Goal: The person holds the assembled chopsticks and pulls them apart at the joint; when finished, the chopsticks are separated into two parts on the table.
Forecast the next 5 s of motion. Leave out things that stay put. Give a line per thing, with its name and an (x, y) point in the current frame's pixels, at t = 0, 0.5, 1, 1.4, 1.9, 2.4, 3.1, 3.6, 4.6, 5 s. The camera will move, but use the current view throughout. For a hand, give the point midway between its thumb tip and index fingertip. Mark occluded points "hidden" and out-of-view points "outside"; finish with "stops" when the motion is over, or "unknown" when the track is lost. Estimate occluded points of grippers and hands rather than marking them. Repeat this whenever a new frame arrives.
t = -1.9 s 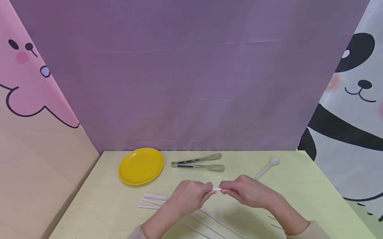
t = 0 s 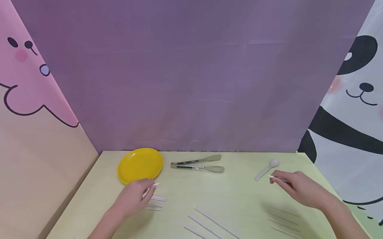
white chopstick handle half: (150, 189) (140, 205) (146, 214) (148, 214) (149, 214) (147, 214) (144, 215) stops
white chopstick tip half: (282, 180) (292, 207) (286, 230) (285, 237) (285, 236) hidden hidden hidden hidden hidden
white chopstick handle half: (206, 216) (206, 216) (206, 216) (206, 216) (206, 216) (206, 216) (206, 216) (207, 216) (204, 200) (203, 187)
white chopstick tip half: (228, 230) (228, 230) (228, 230) (228, 230) (228, 230) (228, 230) (228, 230) (229, 230) (232, 205) (230, 190)
left hand: (163, 188) (156, 202) (159, 210) (161, 211) (161, 210) (182, 200) (212, 206) (216, 212) (215, 198) (213, 185)
right hand: (277, 179) (288, 201) (284, 225) (286, 233) (285, 231) (260, 207) (233, 212) (226, 220) (231, 201) (228, 188)

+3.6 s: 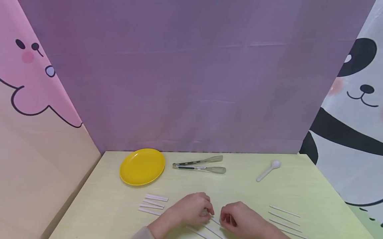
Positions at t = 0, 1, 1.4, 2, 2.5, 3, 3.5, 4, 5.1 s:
white chopstick handle half: (208, 216) (206, 200) (204, 187) (203, 184) (204, 183) (205, 182) (208, 184) (175, 172) (144, 183)
white chopstick tip half: (230, 230) (233, 206) (232, 191) (228, 183) (228, 182) (230, 180) (233, 180) (262, 161) (295, 186)
left hand: (217, 212) (216, 198) (215, 185) (213, 184) (214, 184) (215, 181) (219, 183) (193, 172) (159, 183)
right hand: (228, 220) (232, 201) (230, 188) (227, 185) (227, 184) (227, 182) (230, 183) (252, 165) (289, 183)

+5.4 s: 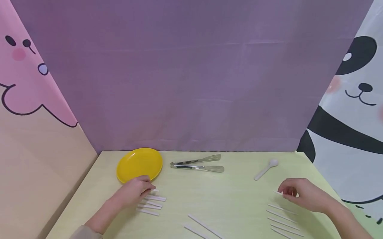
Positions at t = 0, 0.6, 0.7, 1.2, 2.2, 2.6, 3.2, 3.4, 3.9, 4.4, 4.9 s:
white chopstick handle half: (148, 189) (155, 192) stops
white chopstick tip half: (288, 197) (283, 204) (283, 204) (284, 206) (286, 208) stops
white chopstick handle half: (198, 222) (198, 222) (198, 222) (198, 222) (201, 223) (197, 216) (199, 188) (200, 187) (184, 178) (156, 183) (155, 179)
white chopstick tip half: (216, 234) (216, 234) (216, 234) (216, 234) (216, 234) (221, 228) (225, 190) (226, 188) (240, 177) (280, 174) (287, 178)
left hand: (161, 186) (167, 190) (167, 190) (178, 189) (208, 216) (207, 212) (208, 187) (211, 188) (192, 179) (168, 182) (169, 177)
right hand: (284, 191) (282, 200) (282, 200) (269, 194) (223, 217) (220, 218) (222, 192) (223, 189) (241, 177) (272, 172) (281, 174)

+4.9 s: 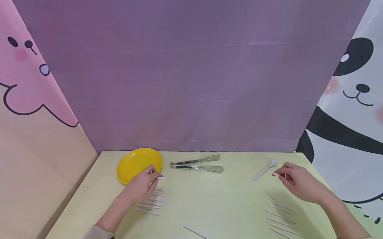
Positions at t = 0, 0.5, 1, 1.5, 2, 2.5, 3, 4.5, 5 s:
white chopstick handle half: (155, 178) (155, 178) (159, 183) (161, 186) stops
white chopstick tip half: (285, 177) (289, 184) (285, 193) (283, 199) (286, 203) stops
white chopstick handle half: (194, 231) (194, 231) (194, 231) (194, 231) (194, 231) (194, 231) (194, 231) (198, 204) (201, 195)
white chopstick tip half: hidden hidden hidden hidden hidden hidden hidden (225, 208) (226, 197)
left hand: (169, 176) (170, 177) (170, 180) (172, 183) (178, 182) (193, 185) (205, 205) (208, 203) (210, 196)
right hand: (280, 174) (282, 181) (280, 188) (279, 194) (277, 192) (260, 187) (237, 203) (222, 204) (225, 197)

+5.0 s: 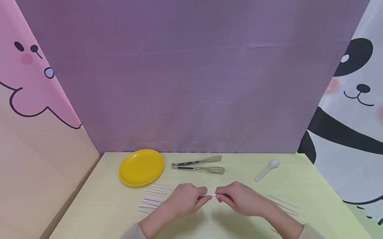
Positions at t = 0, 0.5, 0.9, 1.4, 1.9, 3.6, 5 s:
white chopstick handle half: (201, 195) (202, 190) (203, 193) (206, 192) (209, 191) hidden (163, 178)
white chopstick tip half: (227, 197) (229, 190) (228, 194) (231, 190) (235, 187) hidden (290, 188)
right hand: (226, 197) (229, 192) (228, 195) (227, 191) (231, 190) unknown

